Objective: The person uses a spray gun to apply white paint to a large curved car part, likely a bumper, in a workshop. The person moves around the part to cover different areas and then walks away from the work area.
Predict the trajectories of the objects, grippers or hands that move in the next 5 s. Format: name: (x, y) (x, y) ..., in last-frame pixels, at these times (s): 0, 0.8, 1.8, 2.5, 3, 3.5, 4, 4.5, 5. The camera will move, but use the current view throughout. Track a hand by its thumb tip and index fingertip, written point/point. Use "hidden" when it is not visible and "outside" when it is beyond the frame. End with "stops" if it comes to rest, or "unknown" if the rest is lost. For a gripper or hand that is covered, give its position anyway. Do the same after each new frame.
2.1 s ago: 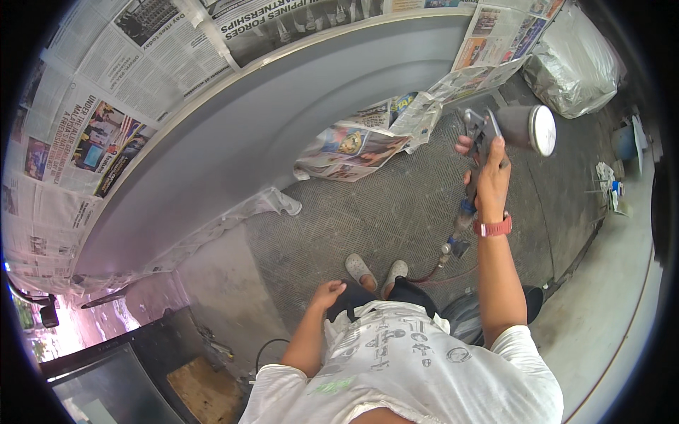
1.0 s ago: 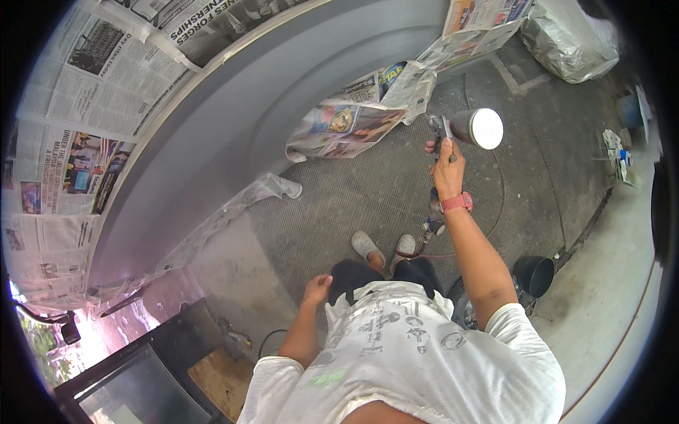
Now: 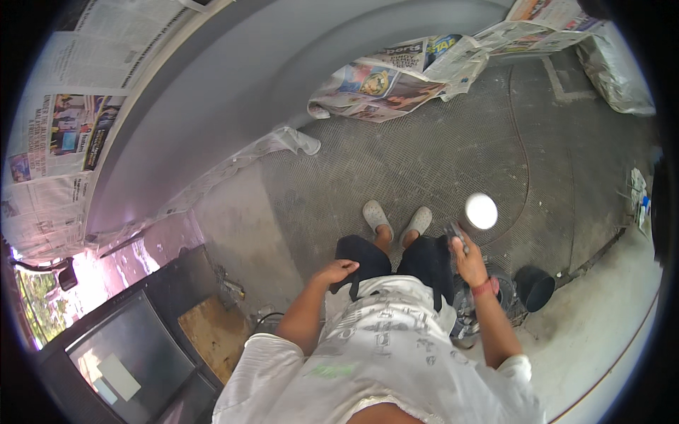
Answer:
spray gun with white-lidded cup: (463, 227) (455, 226) (456, 218) (455, 220) (431, 234) (373, 246) (293, 253) (251, 257) (210, 245)
red air hose: (527, 180) (520, 183) (519, 175) (514, 175) (493, 202) (445, 232) (352, 252) (295, 268) (232, 289)
left hand: (359, 263)/(354, 263) (392, 292)/(378, 277) (389, 306)/(374, 297) unknown
right hand: (452, 240)/(456, 228) (446, 232)/(451, 221) (448, 223)/(453, 220) (447, 227)/(452, 220) (423, 243)/(429, 229) (366, 257)/(371, 253) (289, 265)/(295, 246) (248, 268)/(253, 252) (205, 256)/(213, 240)

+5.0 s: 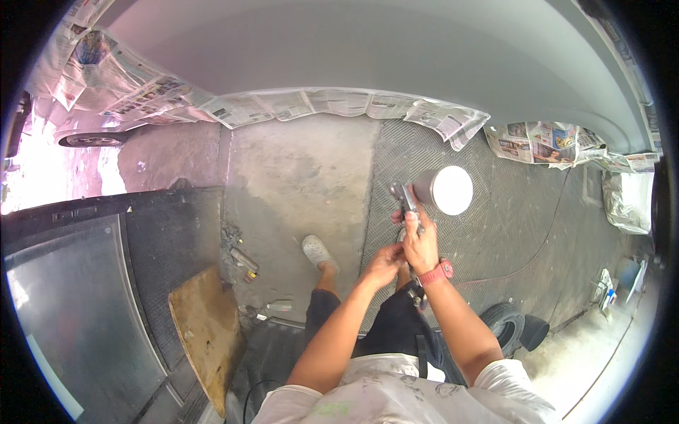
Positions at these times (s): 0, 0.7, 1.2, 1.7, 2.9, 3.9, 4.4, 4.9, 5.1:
spray gun with white-lidded cup: (416, 195) (230, 130) (447, 128) (556, 174) (205, 103) (592, 193) (567, 140) (203, 75) (159, 45)
red air hose: (520, 269) (410, 226) (347, 255) (419, 263) (275, 263) (421, 290) (399, 307) (305, 333) (290, 318)
left hand: (406, 257)/(411, 247) (254, 226)/(260, 219) (305, 307)/(304, 304) (304, 306)/(302, 301) (278, 317)/(281, 313) (289, 291)/(289, 287) (284, 293)/(284, 288) (267, 290)/(268, 286) (268, 292)/(268, 289)
right hand: (406, 211)/(408, 191) (225, 143)/(230, 134) (448, 138)/(424, 144) (559, 174)/(538, 174) (201, 109)/(207, 121) (597, 189)/(575, 184) (576, 145)/(540, 139) (179, 95)/(204, 93) (151, 56)/(165, 71)

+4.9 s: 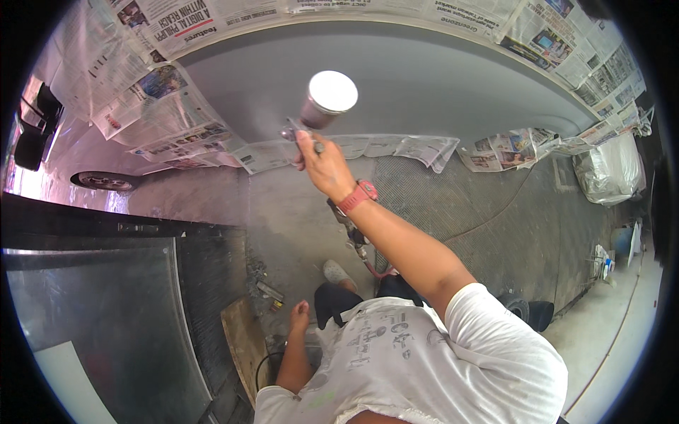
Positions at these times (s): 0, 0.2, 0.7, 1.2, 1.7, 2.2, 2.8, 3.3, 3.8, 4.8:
spray gun with white-lidded cup: (306, 123) (288, 99) (499, 108) (570, 148) (517, 170) (439, 164) (557, 175) (504, 175) (563, 163) (565, 150)
red air hose: (379, 277) (375, 257) (438, 261) (469, 255) (467, 257) (499, 207) (478, 240) (505, 254) (535, 240) (576, 231)
left hand: (307, 303)/(304, 302) (306, 306)/(304, 305) (316, 292)/(314, 290) (332, 288)/(328, 286) (349, 293)/(342, 292) (357, 295)/(349, 291) (353, 286)/(345, 283) (379, 252)/(370, 249) (416, 201)/(408, 200) (456, 209)/(447, 207)
right hand: (300, 132)/(297, 135) (294, 105)/(281, 116) (503, 115)/(481, 116) (571, 147)/(554, 149) (515, 178)/(499, 180) (442, 174)/(434, 167) (553, 176)/(544, 174) (508, 182)/(498, 176) (562, 163)/(553, 164) (569, 156)/(558, 152)

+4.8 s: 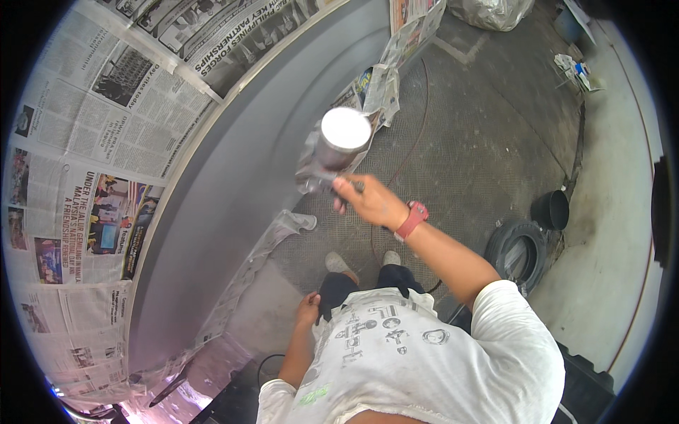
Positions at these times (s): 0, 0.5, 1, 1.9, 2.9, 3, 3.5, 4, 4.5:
spray gun with white-lidded cup: (330, 167) (430, 57) (336, 140) (430, 101) (470, 186) (483, 203) (542, 169) (536, 103) (510, 54)
red air hose: (433, 288) (450, 258) (452, 272) (463, 260) (429, 125) (426, 124) (435, 95) (448, 85) (464, 68)
left hand: (318, 296)/(315, 294) (322, 298)/(319, 296) (322, 295)/(318, 294) (323, 301)/(319, 300) (380, 238)/(372, 241) (390, 218)/(383, 222) (450, 129)/(445, 134) (480, 125)/(473, 131) (516, 59)/(507, 67)
right hand: (335, 183)/(326, 182) (429, 63)/(416, 77) (347, 150)/(334, 162) (430, 117)/(416, 115) (465, 197)/(467, 188) (478, 211)/(480, 204) (525, 174)/(526, 175) (533, 109)/(531, 108) (516, 64)/(505, 52)

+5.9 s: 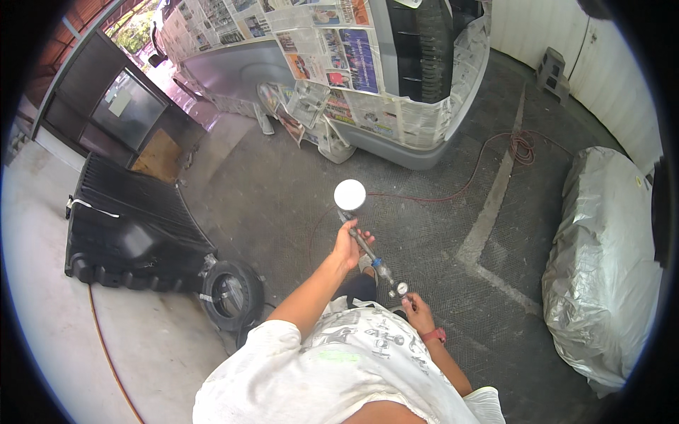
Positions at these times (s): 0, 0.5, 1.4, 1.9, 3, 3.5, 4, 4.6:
spray gun with white-lidded cup: (347, 214) (345, 205) (415, 186) (442, 197) (261, 240) (214, 245) (197, 184) (185, 151)
red air hose: (414, 199) (410, 198) (436, 349) (453, 342) (383, 205) stops
left hand: (354, 217)/(357, 231) (358, 203)/(362, 221) (424, 189)/(415, 206) (448, 205)/(434, 207) (264, 236)/(273, 247) (214, 241)/(223, 250) (195, 184)/(200, 194) (181, 151)/(185, 159)
right hand: (403, 301)/(406, 295) (411, 294)/(411, 291) (461, 358)/(463, 357) (474, 343)/(483, 347) (445, 213)/(451, 209) (373, 207)/(383, 201) (247, 130)/(253, 127) (268, 190)/(280, 190)

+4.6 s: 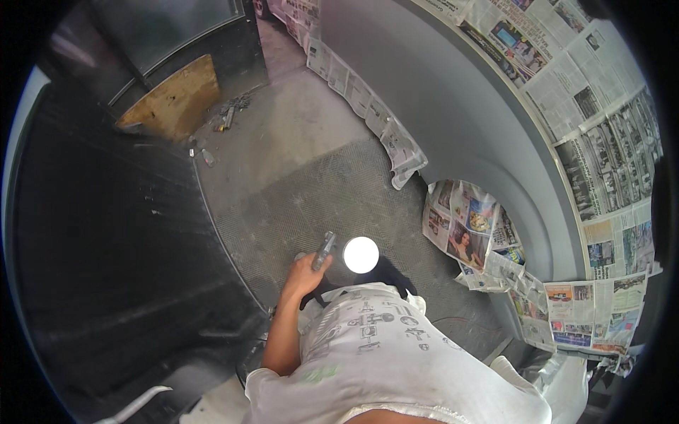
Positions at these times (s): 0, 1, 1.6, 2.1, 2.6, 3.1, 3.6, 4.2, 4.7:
spray gun with white-lidded cup: (333, 251) (298, 147) (310, 175) (359, 252) (430, 329) (491, 376) (526, 378) (549, 346) (564, 328)
left hand: (331, 257)/(322, 261) (293, 147)/(284, 155) (305, 169)/(294, 170) (355, 252)/(342, 240) (431, 330)/(424, 315) (493, 379)/(487, 368) (526, 382)/(520, 378) (525, 402)/(520, 400) (550, 379)/(545, 379)
right hand: (434, 347)/(439, 344) (390, 264)/(398, 267) (277, 315)/(283, 321) (310, 352)/(313, 354) (374, 389)/(372, 392) (329, 390)/(319, 388) outside (593, 384)/(595, 384) (608, 364)/(609, 363)

